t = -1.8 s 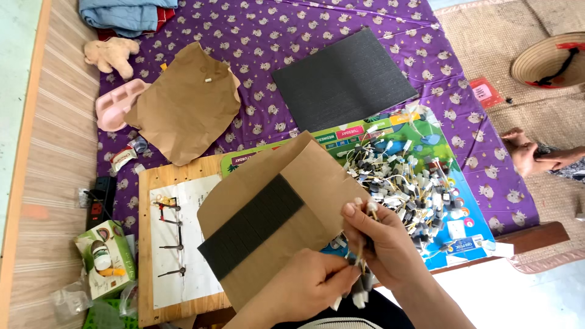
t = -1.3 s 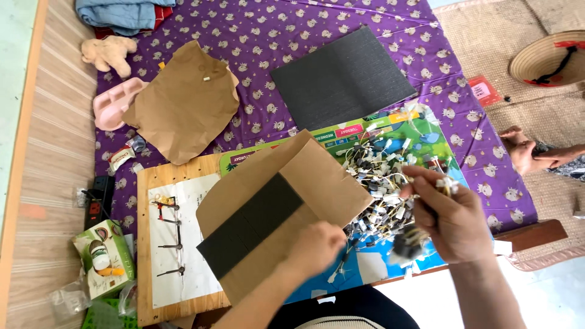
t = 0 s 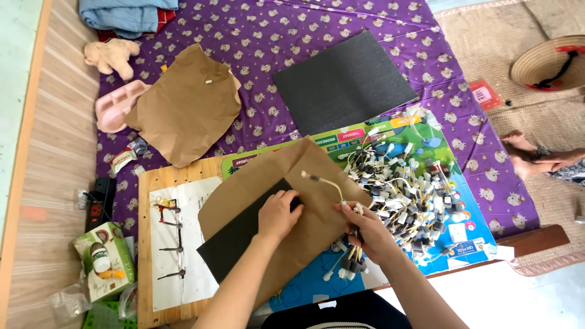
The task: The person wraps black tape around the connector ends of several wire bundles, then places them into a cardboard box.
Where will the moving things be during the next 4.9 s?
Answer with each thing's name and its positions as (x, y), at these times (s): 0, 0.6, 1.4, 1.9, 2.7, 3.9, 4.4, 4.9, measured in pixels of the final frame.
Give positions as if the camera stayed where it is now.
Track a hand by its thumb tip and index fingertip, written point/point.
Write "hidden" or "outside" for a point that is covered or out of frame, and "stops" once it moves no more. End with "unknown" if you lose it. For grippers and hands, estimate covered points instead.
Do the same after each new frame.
bunch of wires with white connectors: (354, 245) (334, 242) (351, 249) (355, 242) (356, 237) (362, 240) (374, 269) (375, 251)
yellow wire with white connectors: (331, 185) (325, 169) (318, 174) (321, 193) (314, 198) (313, 207) (312, 285) (311, 262)
black foam tape strip: hidden (297, 193) (319, 202) (306, 238) (328, 209) (329, 222) (326, 254) (339, 240)
left hand: (301, 208)/(297, 196) (316, 225)/(321, 212) (283, 195)/(291, 196) (311, 224)/(313, 228) (330, 212)/(327, 226) (330, 238)/(339, 222) (319, 226)/(330, 221) (344, 250)/(356, 221)
right hand: (342, 204)/(337, 207) (332, 200)/(323, 202) (345, 204)/(331, 210) (345, 206)/(339, 199) (336, 219)/(344, 216) (348, 225)/(357, 222) (344, 280)/(348, 270) (345, 236)/(362, 241)

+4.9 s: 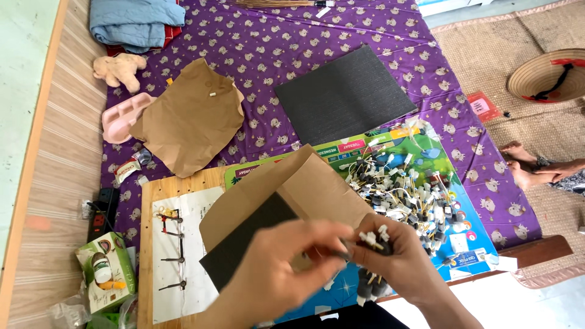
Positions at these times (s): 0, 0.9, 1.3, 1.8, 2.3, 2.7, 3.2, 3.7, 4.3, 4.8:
bunch of wires with white connectors: (373, 263) (368, 263) (368, 265) (363, 276) (393, 247) (430, 257) (354, 272) (339, 249) (338, 254) (347, 259)
yellow wire with white connectors: (309, 274) (306, 236) (302, 244) (297, 240) hidden hidden hidden hidden hidden hidden
yellow wire with white connectors: hidden hidden hidden hidden hidden (339, 276) (302, 225) (320, 201) (327, 194) (339, 200)
black foam tape strip: (336, 252) (332, 232) (331, 239) (324, 248) hidden hidden hidden hidden hidden hidden
black foam tape strip: hidden hidden hidden hidden hidden hidden hidden (283, 204) (317, 212) (292, 236)
left hand: (340, 261)/(352, 233) (338, 264)/(339, 223) (337, 255)/(345, 227) (336, 249)/(339, 239) (346, 256)/(358, 254) (332, 296)/(327, 295) (314, 240)/(316, 242) (287, 219)/(283, 207) (323, 252)/(317, 226) (286, 212)/(298, 232)
right hand: (343, 248)/(359, 253) (345, 249)/(351, 244) (345, 243)/(346, 242) (339, 241)/(338, 270) (385, 221)/(398, 221) (409, 227)/(397, 235) (333, 244)/(329, 250) (327, 225)/(329, 213) (331, 228)/(321, 225) (335, 228)/(326, 226)

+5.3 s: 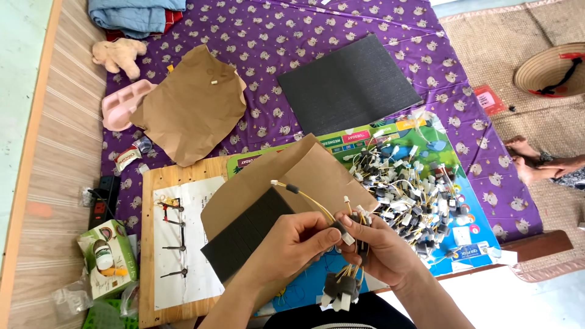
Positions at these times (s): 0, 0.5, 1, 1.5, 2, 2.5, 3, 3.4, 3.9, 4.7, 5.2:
bunch of wires with white connectors: (352, 259) (360, 249) (359, 249) (361, 251) (358, 252) (369, 259) (372, 253) (367, 252) (370, 251) (365, 269) (368, 248)
yellow wire with white connectors: (313, 202) (300, 195) (299, 196) (303, 195) (302, 201) (292, 261) (297, 233) (301, 211) (297, 215) (290, 251) (353, 248)
black foam tape strip: (336, 228) (304, 244) (323, 229) (324, 229) (319, 241) (322, 239) (339, 235) (343, 221) (339, 220) (334, 239) hidden
left hand: (341, 231)/(322, 249) (322, 217)/(318, 237) (332, 215)/(330, 233) (334, 215)/(331, 235) (342, 234)/(339, 230) (308, 217)/(321, 214) (333, 247)/(341, 225) (335, 235)/(341, 232) (336, 245)/(334, 201) (343, 255)/(340, 227) (353, 264)/(346, 283)
right hand: (344, 221)/(338, 222) (339, 227)/(331, 219) (346, 219)/(337, 217) (344, 222)/(335, 222) (349, 227)/(345, 223) (349, 259)/(346, 251) (347, 235)/(353, 233) (362, 221)/(366, 225) (354, 235)/(362, 233) (354, 231)/(360, 238) (383, 199)/(349, 204)

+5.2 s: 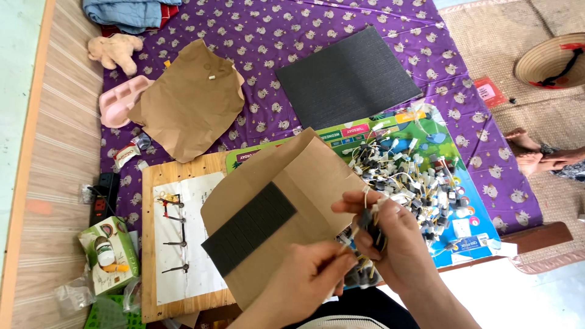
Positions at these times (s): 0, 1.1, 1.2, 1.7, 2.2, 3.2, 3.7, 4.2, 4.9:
bunch of wires with white connectors: (367, 242) (353, 242) (345, 253) (346, 256) (343, 256) (351, 233) (343, 239) (343, 235) (339, 240)
left hand: (352, 259)/(346, 277) (332, 230)/(320, 221) (334, 221)/(329, 200) (326, 207)/(325, 211) (353, 216)/(339, 219) (354, 229)/(345, 229) (349, 223)/(346, 223) (337, 220)/(333, 223) (341, 224)/(319, 182)
right hand: (382, 193)/(347, 198) (343, 230)/(330, 225) (326, 242)/(328, 255) (337, 235)/(321, 226) (330, 236)/(324, 226) (350, 212)/(341, 199) (346, 218)/(334, 213) (333, 235)/(335, 192) (324, 236)/(330, 190)

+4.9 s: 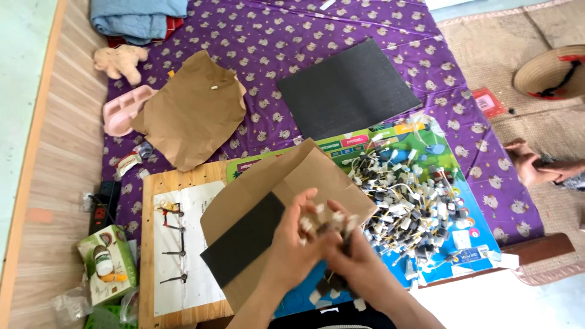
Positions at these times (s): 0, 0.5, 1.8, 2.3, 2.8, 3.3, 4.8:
bunch of wires with white connectors: (336, 251) (399, 253) (459, 255) (329, 252) (316, 251) (333, 253) (304, 278)
yellow wire with white connectors: hidden hidden hidden (309, 207) (299, 211) (308, 207) (257, 218)
black foam tape strip: hidden hidden hidden (282, 209) (270, 231) (252, 228) (266, 269)
left hand: (339, 235)/(317, 193) (380, 211)/(380, 210) (360, 226)/(359, 218) (294, 221)/(280, 209) (260, 230)/(261, 234) (251, 215)/(262, 225) (293, 236)/(276, 264)
right hand: (322, 247)/(327, 201) (390, 241)/(378, 239) (433, 231)/(410, 218) (310, 231)/(305, 230) (303, 227)/(292, 226) (313, 228)/(303, 222) (283, 265)/(284, 263)

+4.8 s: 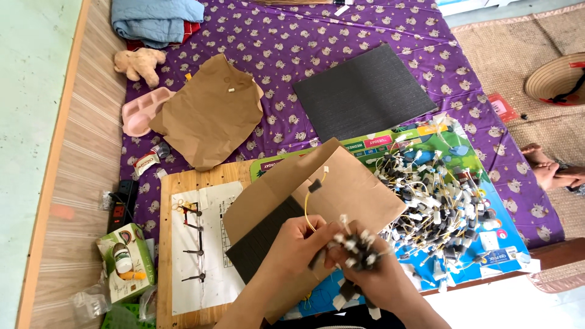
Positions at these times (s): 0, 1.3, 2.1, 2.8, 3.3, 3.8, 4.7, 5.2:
bunch of wires with white connectors: (356, 265) (378, 259) (377, 271) (372, 273) (375, 268) (375, 269) (474, 270) (443, 228)
yellow wire with white connectors: (306, 206) (318, 237) (293, 244) (287, 241) (299, 254) (346, 247) hidden hidden
yellow wire with white connectors: hidden hidden hidden hidden hidden hidden (426, 165) (403, 224)
black foam tape strip: (317, 256) (339, 238) (330, 251) (329, 245) (339, 250) hidden hidden hidden
left hand: (343, 223)/(327, 251) (345, 290)/(346, 265) (327, 242)/(334, 237) (318, 235)/(322, 221) (344, 269)/(342, 241) (353, 277)/(346, 297) (431, 168)/(433, 173) (419, 197)/(409, 203)
right hand: (334, 251)/(334, 250) (351, 239)/(352, 242) (349, 257)/(341, 253) (344, 252)/(346, 255) (351, 240)/(354, 257) (354, 239)/(333, 239) (465, 236)/(453, 232) (427, 196)/(415, 197)

